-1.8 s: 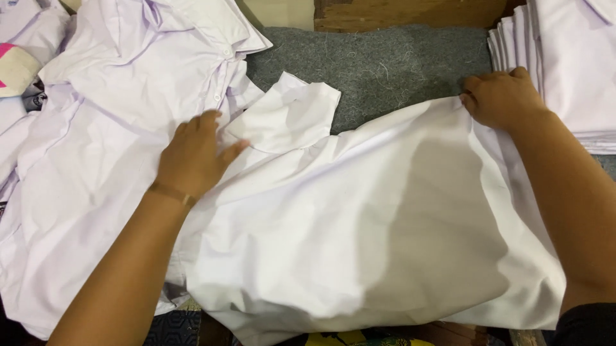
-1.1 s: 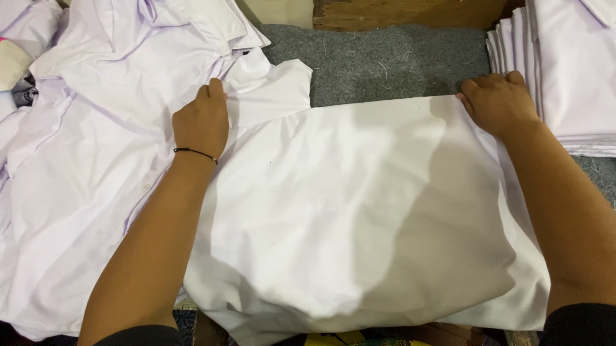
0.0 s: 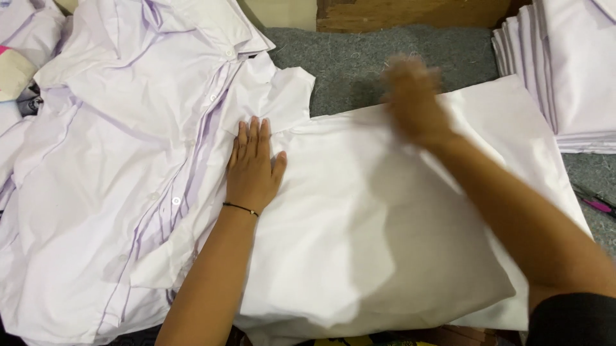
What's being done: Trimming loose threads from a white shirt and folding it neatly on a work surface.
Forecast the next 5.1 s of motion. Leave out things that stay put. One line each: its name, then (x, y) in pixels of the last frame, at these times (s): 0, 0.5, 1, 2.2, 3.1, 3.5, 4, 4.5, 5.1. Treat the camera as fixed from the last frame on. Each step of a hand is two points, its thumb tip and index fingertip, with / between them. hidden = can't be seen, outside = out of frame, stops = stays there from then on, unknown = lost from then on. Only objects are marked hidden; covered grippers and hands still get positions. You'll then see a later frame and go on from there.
left hand: (283, 153)/(263, 122) (284, 154)/(267, 123) (323, 118)/(324, 111) (337, 135)/(333, 105) (320, 104)/(312, 89) (285, 97)/(294, 86) (293, 98)/(300, 87) (305, 97)/(309, 92) (285, 89)/(291, 80)
right hand: (385, 101)/(382, 79) (409, 104)/(400, 80) (499, 77)/(497, 68) (409, 98)/(399, 77) (395, 98)/(390, 80) (349, 175)/(330, 157) (386, 136)/(366, 112) (456, 67)/(461, 38) (369, 168)/(354, 169)

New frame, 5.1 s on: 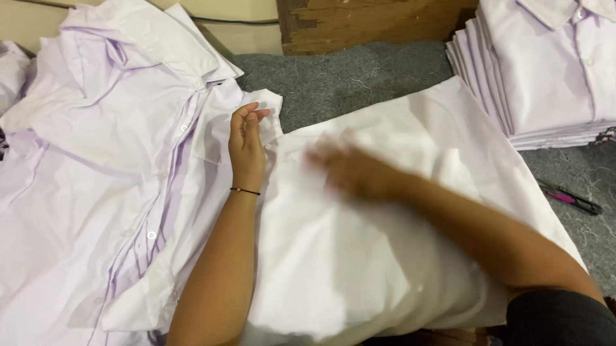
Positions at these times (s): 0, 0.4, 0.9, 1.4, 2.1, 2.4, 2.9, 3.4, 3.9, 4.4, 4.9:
white short-sleeved shirt: (346, 221) (346, 225) (347, 230) (350, 226) (347, 235) (348, 243) (341, 258) (338, 254) (332, 254) (337, 264) (338, 269)
left hand: (250, 116)/(257, 107) (245, 115)/(252, 108) (247, 115)/(256, 111) (294, 148)/(300, 141) outside/(182, 339) (185, 339)/(179, 323) outside/(143, 325) outside/(135, 322) outside/(115, 323) outside/(168, 323) outside
right hand: (339, 184)/(327, 185) (341, 102)/(337, 83) (338, 123)/(335, 97) (419, 202)/(409, 172) (547, 221)/(554, 232) (543, 195)/(536, 209) (532, 187)/(556, 217) (535, 196)/(525, 206) (530, 227)/(540, 216) (468, 229)/(469, 209) (451, 234)/(446, 215)

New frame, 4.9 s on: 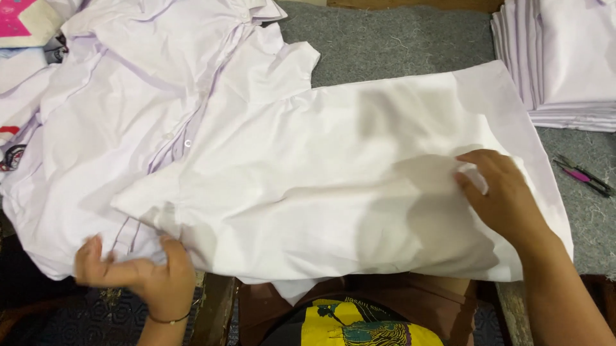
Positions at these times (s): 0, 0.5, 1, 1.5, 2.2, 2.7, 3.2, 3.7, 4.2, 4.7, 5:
white short-sleeved shirt: (351, 181) (356, 179) (359, 175) (354, 179) (355, 178) (354, 180) (359, 181) (358, 176) (352, 148) (358, 124) (363, 127)
left hand: (171, 242)/(114, 239) (308, 233)/(311, 192) (343, 195)/(340, 171) (342, 200)/(337, 171) (338, 190)/(335, 163) (347, 138)/(339, 117) (317, 107)/(312, 82) (236, 91)/(213, 78) (209, 18)/(204, 24) outside (215, 157)/(203, 135)
right hand: (460, 175)/(458, 161) (524, 176)/(534, 153) (363, 210)/(362, 174) (534, 180)/(548, 160) (538, 154)/(550, 139) (504, 152)/(513, 129) (521, 163)/(532, 143) (480, 90)/(475, 64) (507, 44)/(507, 44) (478, 49)/(491, 22) (520, 148)/(531, 144)

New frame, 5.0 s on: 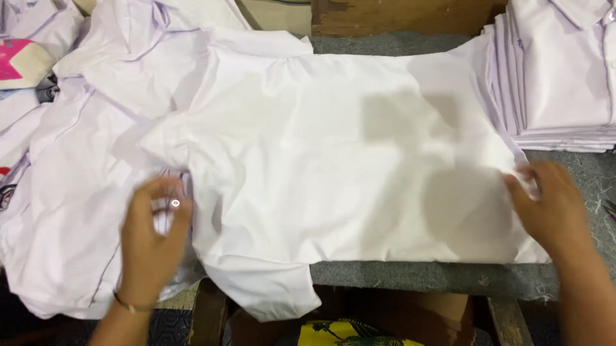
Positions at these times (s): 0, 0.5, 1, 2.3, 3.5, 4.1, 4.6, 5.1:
white short-sleeved shirt: (342, 161) (341, 169) (348, 174) (353, 174) (354, 167) (350, 166) (359, 167) (361, 168)
left hand: (191, 201)/(179, 179) (206, 259)/(187, 241) (212, 287)/(210, 289) (297, 223)/(297, 200) (302, 229)/(294, 193) (466, 208)/(450, 161) (561, 275)/(550, 251) outside
right hand: (503, 176)/(515, 170) (528, 217)/(543, 235) (542, 212)/(564, 226) (308, 232)/(304, 199) (469, 226)/(490, 194) (573, 242)/(581, 216) (597, 250)/(584, 226) (599, 252)/(584, 229)

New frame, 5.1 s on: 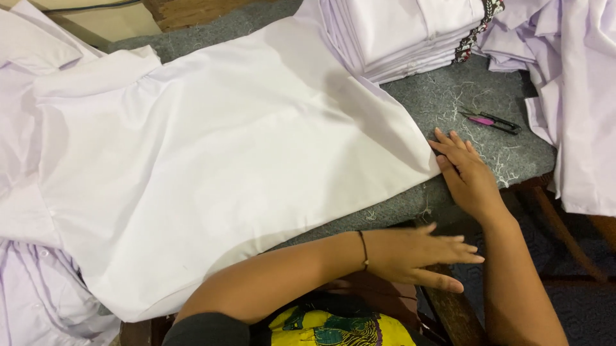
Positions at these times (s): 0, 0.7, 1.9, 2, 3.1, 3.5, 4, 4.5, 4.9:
white short-sleeved shirt: (212, 154) (214, 162) (222, 163) (225, 155) (210, 157) (218, 157) (224, 157) (214, 160) (216, 158)
left hand: (455, 280)/(481, 255) (428, 250)/(453, 216) (210, 146)/(188, 122) (254, 156)/(231, 121) (251, 244)/(263, 203) (277, 258)/(281, 222) (229, 195)/(192, 165) (237, 215)/(232, 181) (301, 307)/(328, 262)
right hand: (441, 158)/(429, 142) (438, 160)/(429, 147) (342, 179)/(336, 160) (329, 177)/(326, 157) (336, 171)/(330, 163) stops

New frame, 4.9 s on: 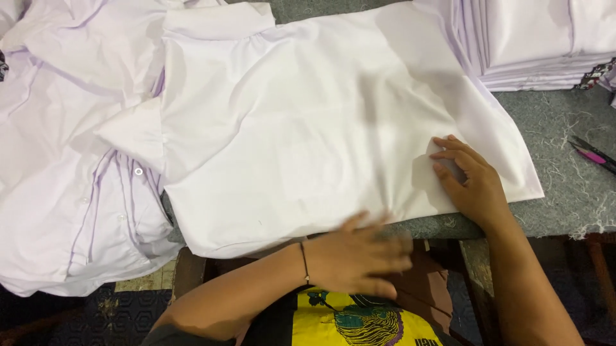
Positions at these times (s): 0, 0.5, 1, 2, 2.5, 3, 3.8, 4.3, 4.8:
white short-sleeved shirt: (322, 125) (323, 126) (322, 129) (319, 135) (325, 151) (330, 169) (336, 156) (333, 154) (329, 141)
left hand: (393, 290)/(411, 255) (354, 238)/(359, 192) (234, 232)/(251, 205) (202, 255)/(191, 253) (189, 281)/(194, 277) (175, 298)/(171, 264) (194, 266)/(205, 236) (163, 251)/(165, 249) (158, 213)/(159, 205)
right hand: (437, 169)/(433, 160) (437, 170)/(432, 161) (450, 204)/(440, 172) (538, 199)/(532, 194) (546, 220)/(540, 211) (560, 228)/(555, 225) (565, 156)/(565, 151) (565, 165)/(560, 163) (561, 146)/(553, 150)

